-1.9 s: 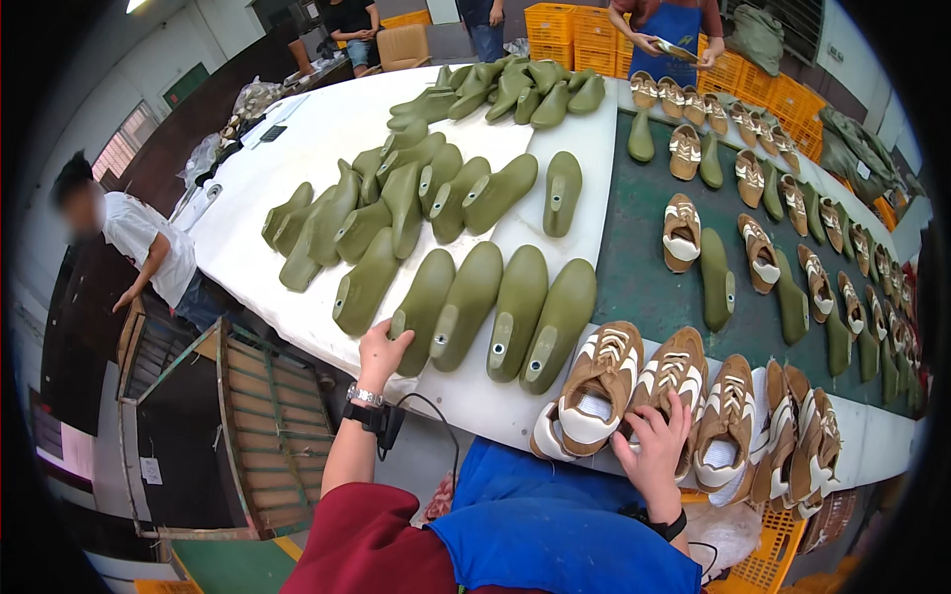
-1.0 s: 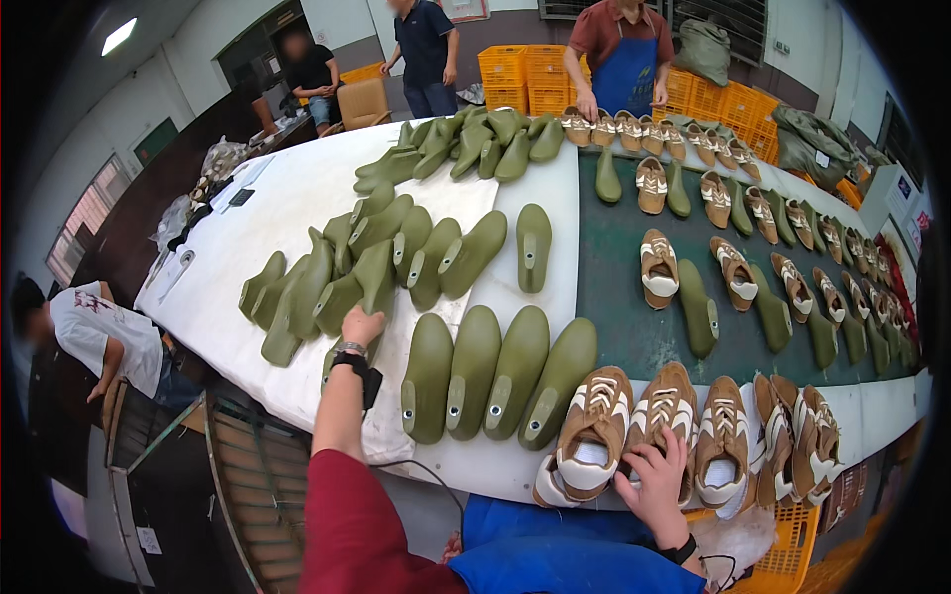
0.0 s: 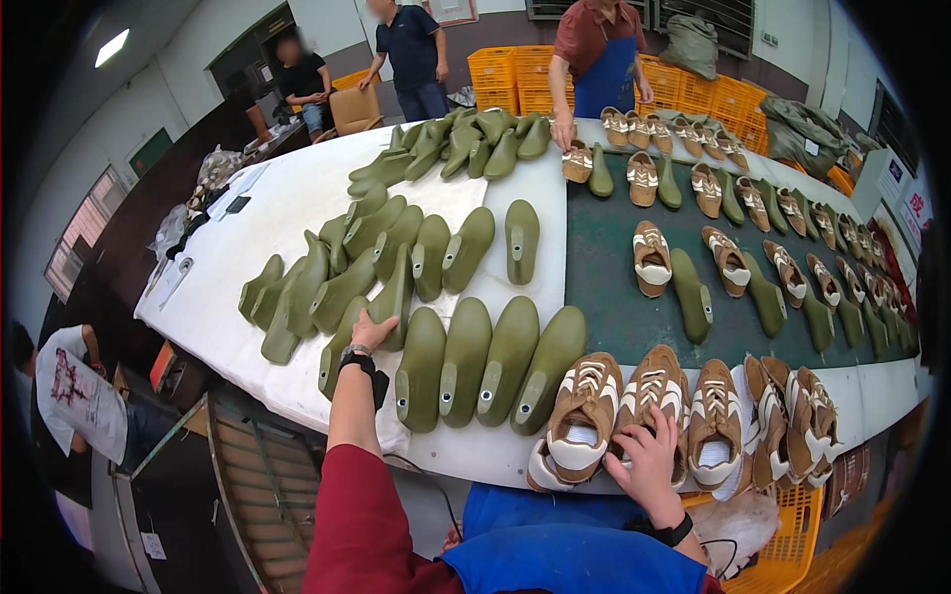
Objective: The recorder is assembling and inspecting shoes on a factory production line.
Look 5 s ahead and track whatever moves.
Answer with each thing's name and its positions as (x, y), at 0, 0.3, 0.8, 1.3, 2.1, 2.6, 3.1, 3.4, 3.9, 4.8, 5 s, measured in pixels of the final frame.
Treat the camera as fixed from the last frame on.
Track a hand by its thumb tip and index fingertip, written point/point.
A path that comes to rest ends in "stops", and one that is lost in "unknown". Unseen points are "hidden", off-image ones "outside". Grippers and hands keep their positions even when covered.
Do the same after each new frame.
green shoe last: (550, 368) (550, 368) (550, 368) (550, 368) (550, 368) (575, 316) (622, 292) (634, 304) stops
brown and white sneaker: (652, 401) (652, 401) (652, 401) (652, 401) (652, 401) (652, 401) (652, 401) (652, 401) (646, 413) (634, 260) (604, 235)
left hand: (398, 319)/(362, 306) (409, 329)/(376, 302) (457, 398)/(447, 360) (542, 404)/(544, 367) (543, 408)/(543, 365) (577, 300)/(569, 279) (618, 308)/(608, 279) (631, 314)/(612, 286) (582, 437)/(593, 397) (432, 408)/(419, 388) (425, 419)/(410, 400)
right hand: (611, 458)/(620, 441) (611, 456)/(620, 441) (605, 458)/(616, 444) (608, 458)/(616, 444) (608, 457)/(617, 441) (600, 461)/(612, 445) (595, 465)/(607, 448) (597, 463)/(611, 449) (637, 473)/(648, 454) (672, 261)/(666, 264) (609, 234)/(618, 233)

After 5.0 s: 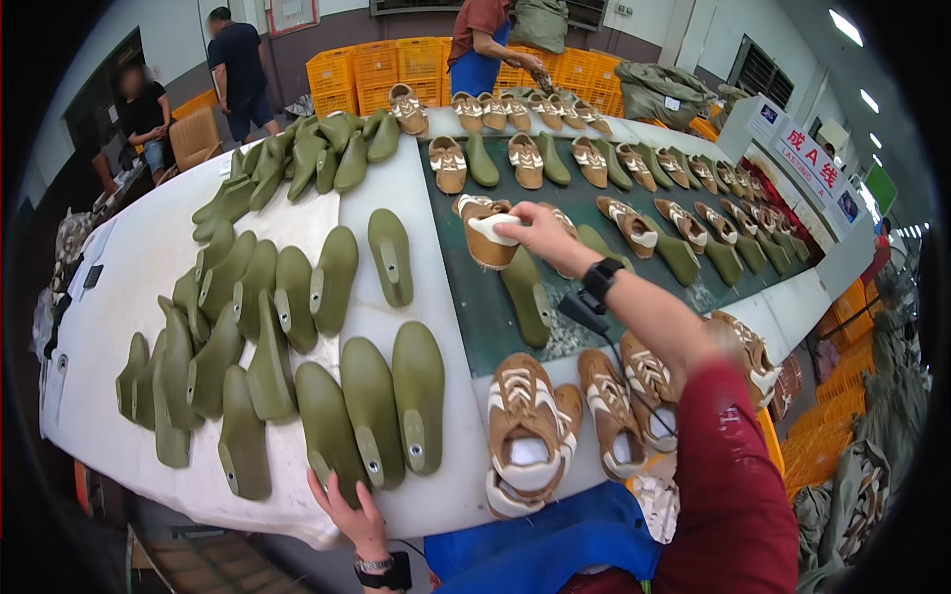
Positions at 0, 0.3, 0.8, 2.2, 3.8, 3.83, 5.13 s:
brown and white sneaker: (487, 230) (463, 248) (473, 240) (510, 243) stops
brown and white sneaker: (523, 425) (523, 425) (523, 425) (519, 403) (596, 398) (592, 396) (573, 398)
left hand: (356, 488)/(332, 474) (356, 495)/(333, 485) (352, 489)/(327, 483) (495, 461)/(487, 430) (513, 486)/(510, 455) (516, 487)/(512, 455) (429, 428)/(418, 391)
right hand: (497, 230)/(505, 227) (482, 277)/(485, 265) (496, 271)/(500, 265) (522, 469)/(517, 444) (589, 476)/(588, 439) (590, 477)/(585, 438) (573, 447)/(571, 416)

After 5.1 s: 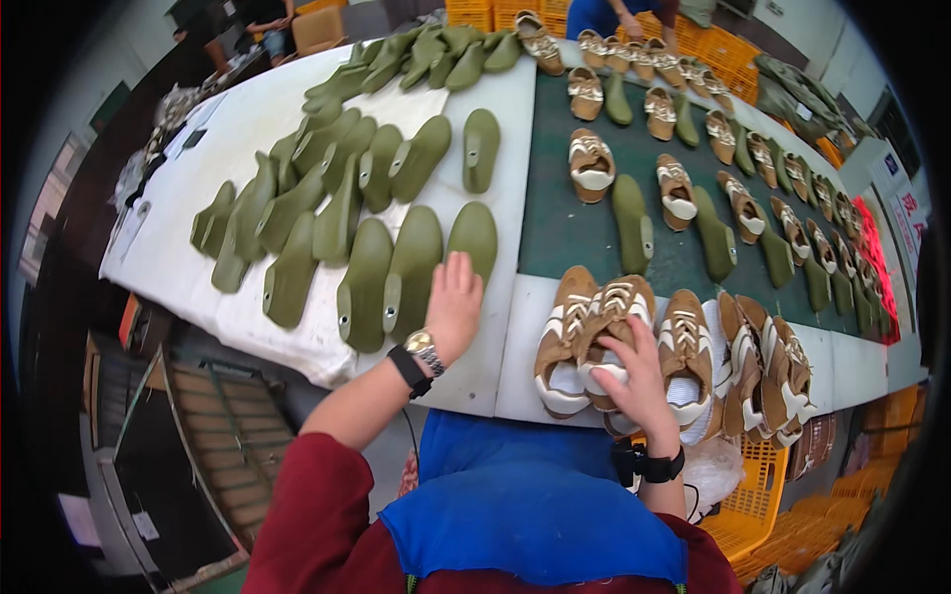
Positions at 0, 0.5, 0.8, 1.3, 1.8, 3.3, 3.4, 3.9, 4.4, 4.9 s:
green shoe last: (471, 245) (471, 245) (471, 245) (483, 261) (542, 190) (570, 205) stops
green shoe last: (412, 270) (412, 270) (412, 270) (412, 270) (412, 270) (412, 270) (412, 270) (412, 270) (413, 274) (474, 281)
green shoe last: (364, 284) (364, 284) (364, 284) (364, 284) (364, 284) (364, 284) (364, 284) (364, 284) (367, 283) (427, 284)
brown and white sneaker: (614, 330) (613, 332) (612, 334) (622, 325) (629, 322) (533, 346) (530, 346) (562, 336) (576, 311) (573, 312)
left hand: (471, 312)/(473, 272) (470, 313)/(478, 285) (471, 314)/(478, 284) (479, 305)/(493, 277) (545, 225)/(549, 203) (422, 257)/(459, 252) (418, 256)/(457, 252) (473, 286)/(476, 261) (365, 290)/(351, 273) (428, 301)/(408, 273)

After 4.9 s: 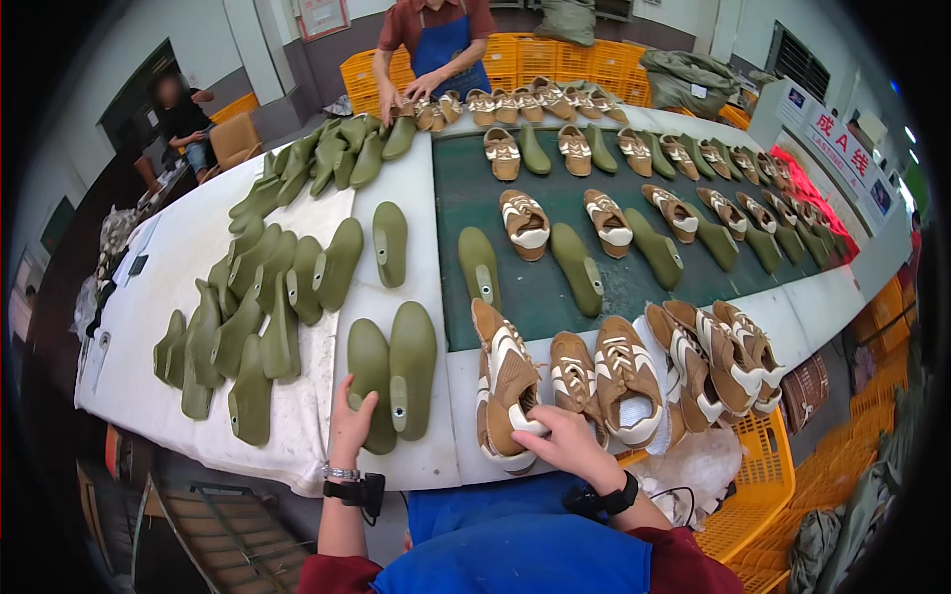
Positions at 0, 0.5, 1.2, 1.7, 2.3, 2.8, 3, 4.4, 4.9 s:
green shoe last: (412, 368) (448, 368) stops
green shoe last: (370, 382) (402, 380) stops
brown and white sneaker: (503, 375) (499, 376) (499, 374) (529, 253) (451, 208) (470, 213) stops
left hand: (374, 397)/(351, 375) (437, 395)/(427, 360) (433, 390)/(421, 369) (337, 438)/(321, 423) (351, 453)/(332, 437) (352, 452)/(334, 437) (348, 445)/(332, 431) unknown

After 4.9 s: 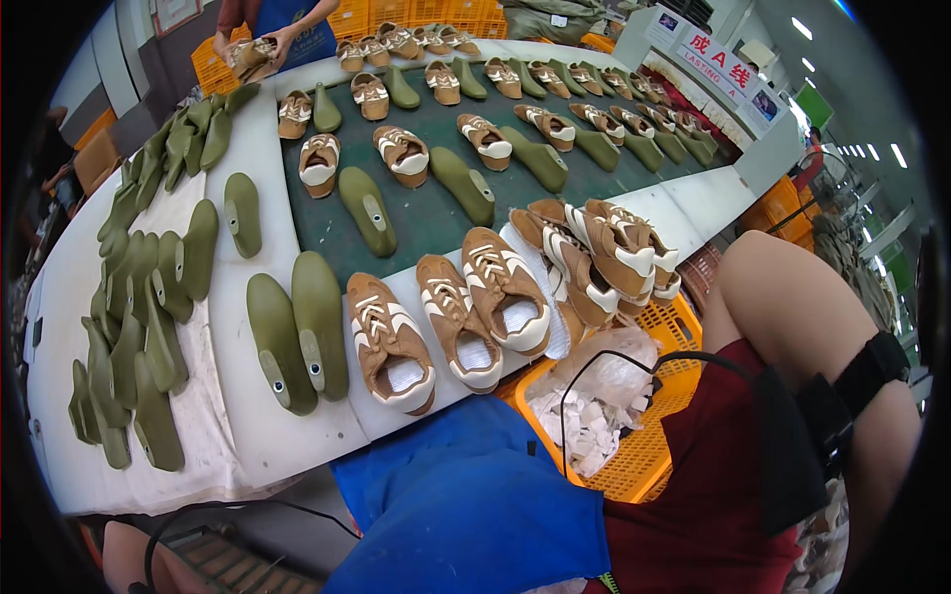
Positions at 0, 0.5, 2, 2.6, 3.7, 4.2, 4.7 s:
bunch of brown and white sneakers: hidden (128, 163) (179, 150) (406, 261) (446, 357) (482, 322) (462, 318)

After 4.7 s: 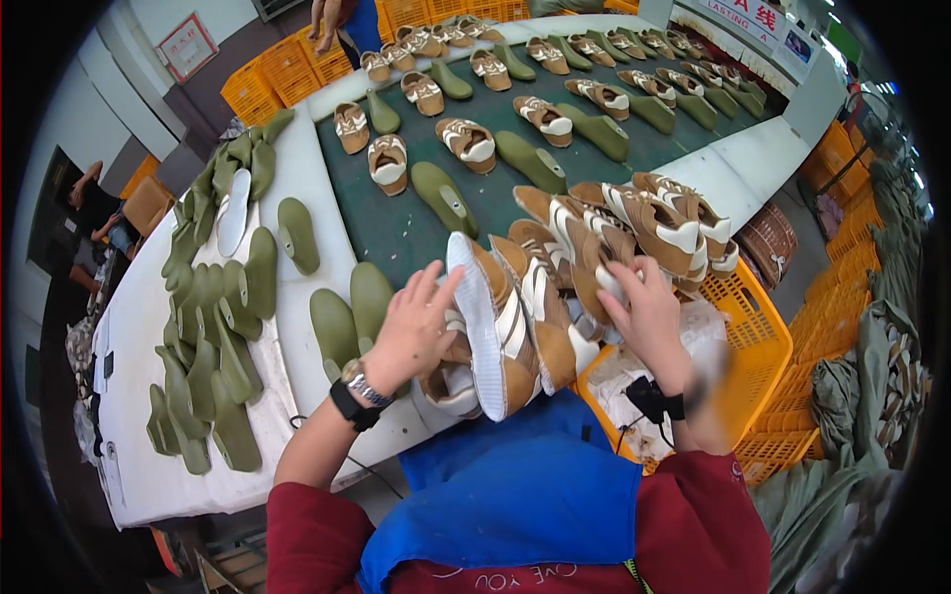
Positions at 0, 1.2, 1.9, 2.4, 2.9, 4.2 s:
bunch of brown and white sneakers: (520, 315) (521, 306) (510, 319) (505, 311) (496, 310) (497, 313)
brown sneaker with white sole: (232, 212) (232, 212) (232, 212) (241, 215) (248, 202) hidden
left hand: (444, 329)/(459, 270) (337, 499)/(315, 486) (150, 294)/(144, 269) (231, 240)/(219, 235) (238, 234)/(238, 235) (384, 454)/(393, 452)
right hand: (608, 300)/(615, 268) (510, 355)/(502, 340) (494, 361)/(487, 338) (474, 391)/(478, 362) (414, 404)/(421, 379) (486, 508)/(481, 490)

